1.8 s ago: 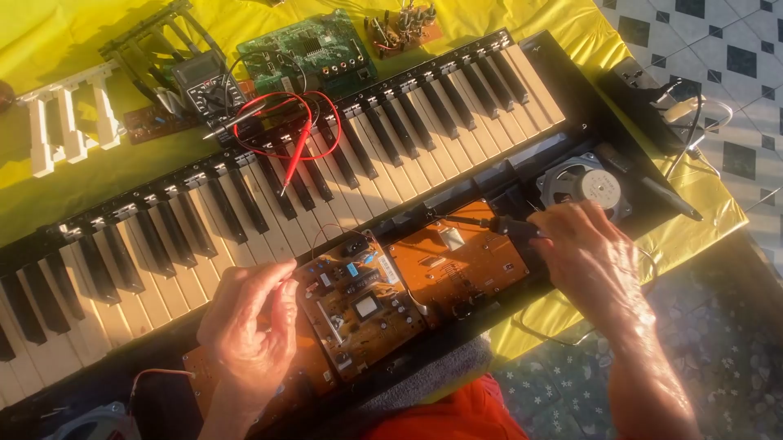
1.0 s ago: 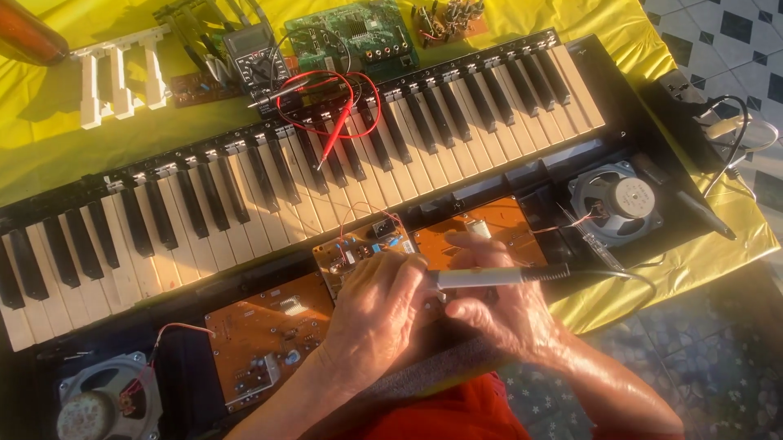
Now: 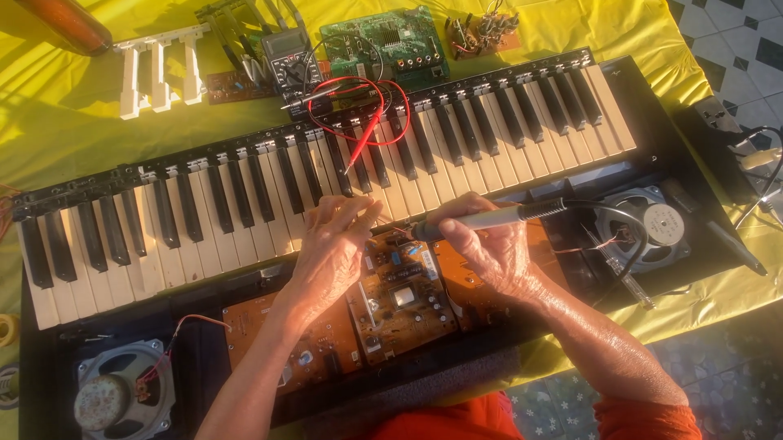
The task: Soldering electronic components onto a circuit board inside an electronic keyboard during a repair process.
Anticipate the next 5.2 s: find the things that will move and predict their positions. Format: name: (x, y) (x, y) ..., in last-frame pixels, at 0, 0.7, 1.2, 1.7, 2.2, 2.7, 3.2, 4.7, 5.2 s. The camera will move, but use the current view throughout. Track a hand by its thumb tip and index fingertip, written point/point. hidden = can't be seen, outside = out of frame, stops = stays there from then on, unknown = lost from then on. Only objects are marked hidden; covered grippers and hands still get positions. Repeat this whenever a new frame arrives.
grey and white corded soldering iron: (462, 224) (478, 201) (494, 197) (454, 206) (438, 231) (434, 249) (424, 246) (435, 245) (444, 243)
thin red wire: (385, 231) (380, 248) (376, 239) (373, 244) (374, 244) (371, 247) (371, 250) (375, 249) (378, 253)
left hand: (376, 236)/(372, 214) (352, 250)/(364, 248) (346, 250)/(348, 252) (345, 247)/(348, 248) (347, 250)/(355, 254) (351, 252)/(356, 254) (356, 271)/(357, 258) (364, 265)/(353, 264) (365, 270)/(352, 268)
right hand: (431, 211)/(421, 210) (459, 196)/(442, 208) (487, 186)/(462, 198) (420, 204)/(407, 213) (419, 241)/(402, 226) (420, 249)/(402, 238) (397, 261)/(395, 244) (402, 257)/(405, 252) (408, 252)/(409, 241)

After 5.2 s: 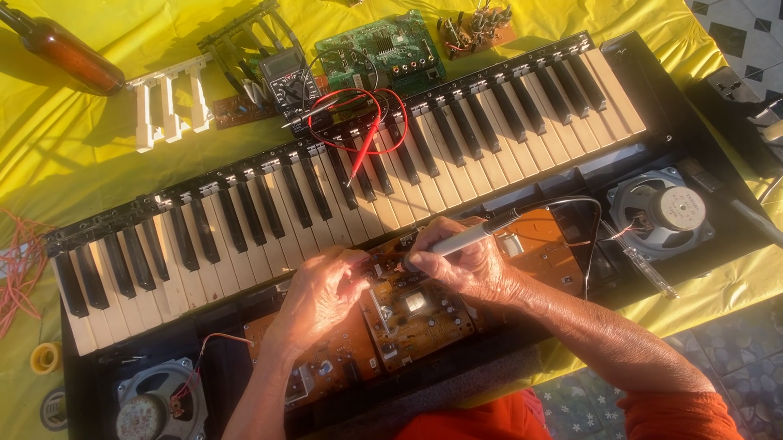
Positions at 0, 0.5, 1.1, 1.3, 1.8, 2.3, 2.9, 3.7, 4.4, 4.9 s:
grey and white corded soldering iron: (443, 248) (433, 264) (430, 258) (447, 249) (447, 246) (490, 216) (475, 217) (513, 193) (538, 152) (494, 196)
right hand: (409, 259)/(408, 249) (392, 275)/(403, 269) (398, 272)/(402, 263) (412, 259)/(415, 250) (412, 261)/(414, 259) (453, 221)/(456, 223) (441, 231)/(458, 232) (483, 196)/(481, 206) (543, 139)/(511, 145) (476, 203)/(462, 211)

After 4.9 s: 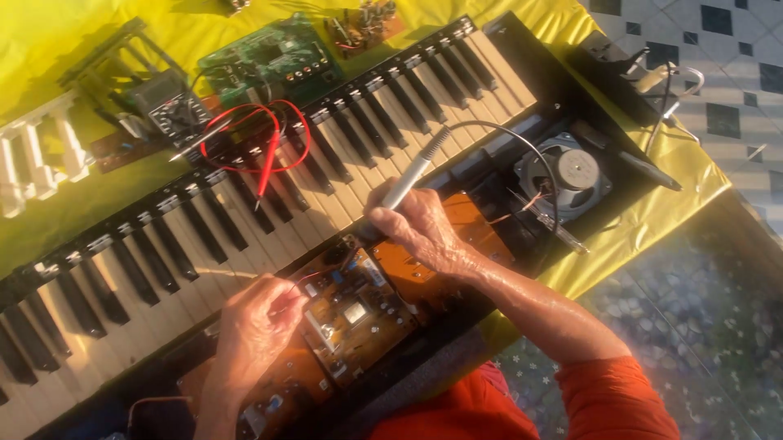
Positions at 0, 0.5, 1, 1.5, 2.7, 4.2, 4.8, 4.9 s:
grey and white corded soldering iron: (396, 196) (410, 211) (402, 217) (402, 227) (399, 233) (385, 271) (389, 262) (388, 265)
left hand: (302, 298)/(300, 303) (301, 299)/(299, 301) (300, 297)/(297, 303) (292, 289)/(293, 288) (294, 288)/(296, 287) (291, 283)/(285, 296) (285, 285)/(288, 295) (290, 287)/(293, 291)
right hand: (378, 207)/(371, 216) (391, 204)/(382, 228) (378, 220)/(369, 227) (377, 232)/(373, 230) (380, 235)/(368, 242) (358, 285)/(356, 272) (361, 276)/(354, 265) (360, 278)/(352, 267)

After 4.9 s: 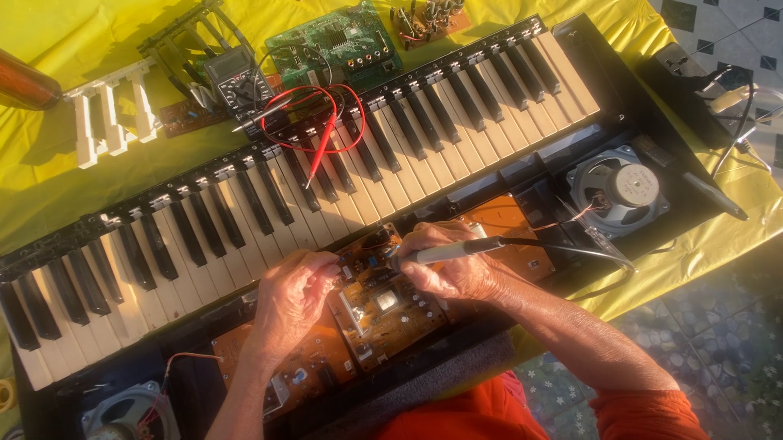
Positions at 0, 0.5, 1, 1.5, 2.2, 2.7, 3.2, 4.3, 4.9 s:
grey and white corded soldering iron: (431, 255) (433, 295) (451, 280) (467, 286) (206, 220) (393, 234) (391, 215) (407, 238) (409, 236)
thin red wire: (352, 258) (373, 251) (398, 243) (398, 243) (398, 243) (398, 243) (398, 243) (398, 243) (326, 263)
left hand: (330, 265)/(332, 270) (403, 306)/(396, 279) (441, 296)/(424, 261) (434, 288)/(422, 263) (237, 264)/(248, 255) (352, 256)/(379, 265) (356, 269)/(350, 239) (354, 289)/(340, 272) (305, 278)/(310, 273)
right hand: (402, 265)/(395, 254) (412, 308)/(404, 290) (528, 299)/(541, 255) (767, 281)/(778, 281) (509, 164)/(531, 151) (371, 260)/(357, 232) (370, 222)/(363, 230) (385, 245)/(392, 249) (383, 237)/(402, 249)

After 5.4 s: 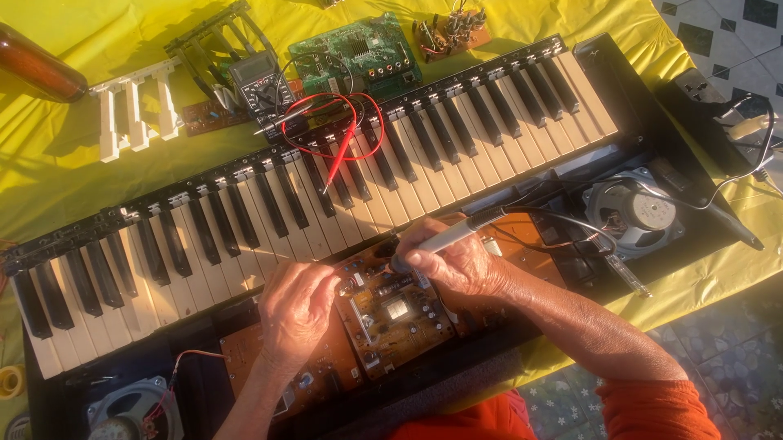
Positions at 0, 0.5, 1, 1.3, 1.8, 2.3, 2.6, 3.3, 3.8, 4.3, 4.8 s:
grey and white corded soldering iron: (432, 246) (419, 258) (401, 268) (389, 265) (405, 259) (411, 254) (406, 259) (406, 266) (407, 298) (406, 297) (403, 287)
left hand: (329, 270)/(328, 274) (335, 275)/(338, 280) (342, 283)/(345, 286) (341, 286)/(341, 288) (365, 310)/(348, 274) (364, 310)/(346, 272) (365, 312)/(346, 277) (370, 305)/(344, 280) (365, 305)/(349, 275) (371, 317)/(346, 275) (373, 317)/(347, 277)
right hand: (409, 255)/(400, 250) (395, 271)/(391, 263) (380, 287)/(375, 275) (377, 290)/(374, 272) (370, 292)/(373, 270) (382, 282)/(383, 264) (382, 279)/(377, 265) (374, 279)/(380, 263) (378, 309)/(366, 298) (396, 325)/(370, 302) (380, 312)/(369, 292)

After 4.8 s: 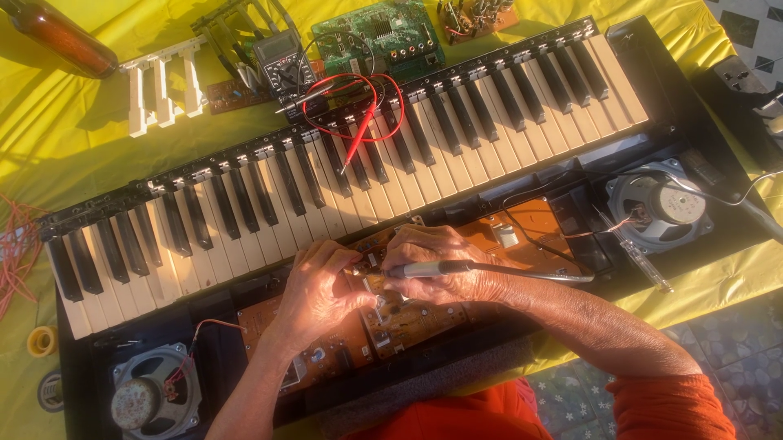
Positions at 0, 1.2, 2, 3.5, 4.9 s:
grey and white corded soldering iron: (416, 270) (420, 254) (430, 253) (442, 233) (439, 238)
right hand: (392, 294)/(382, 273) (391, 273)/(389, 257) (398, 269)/(397, 253) (412, 243)/(417, 237) (418, 243)/(428, 244)

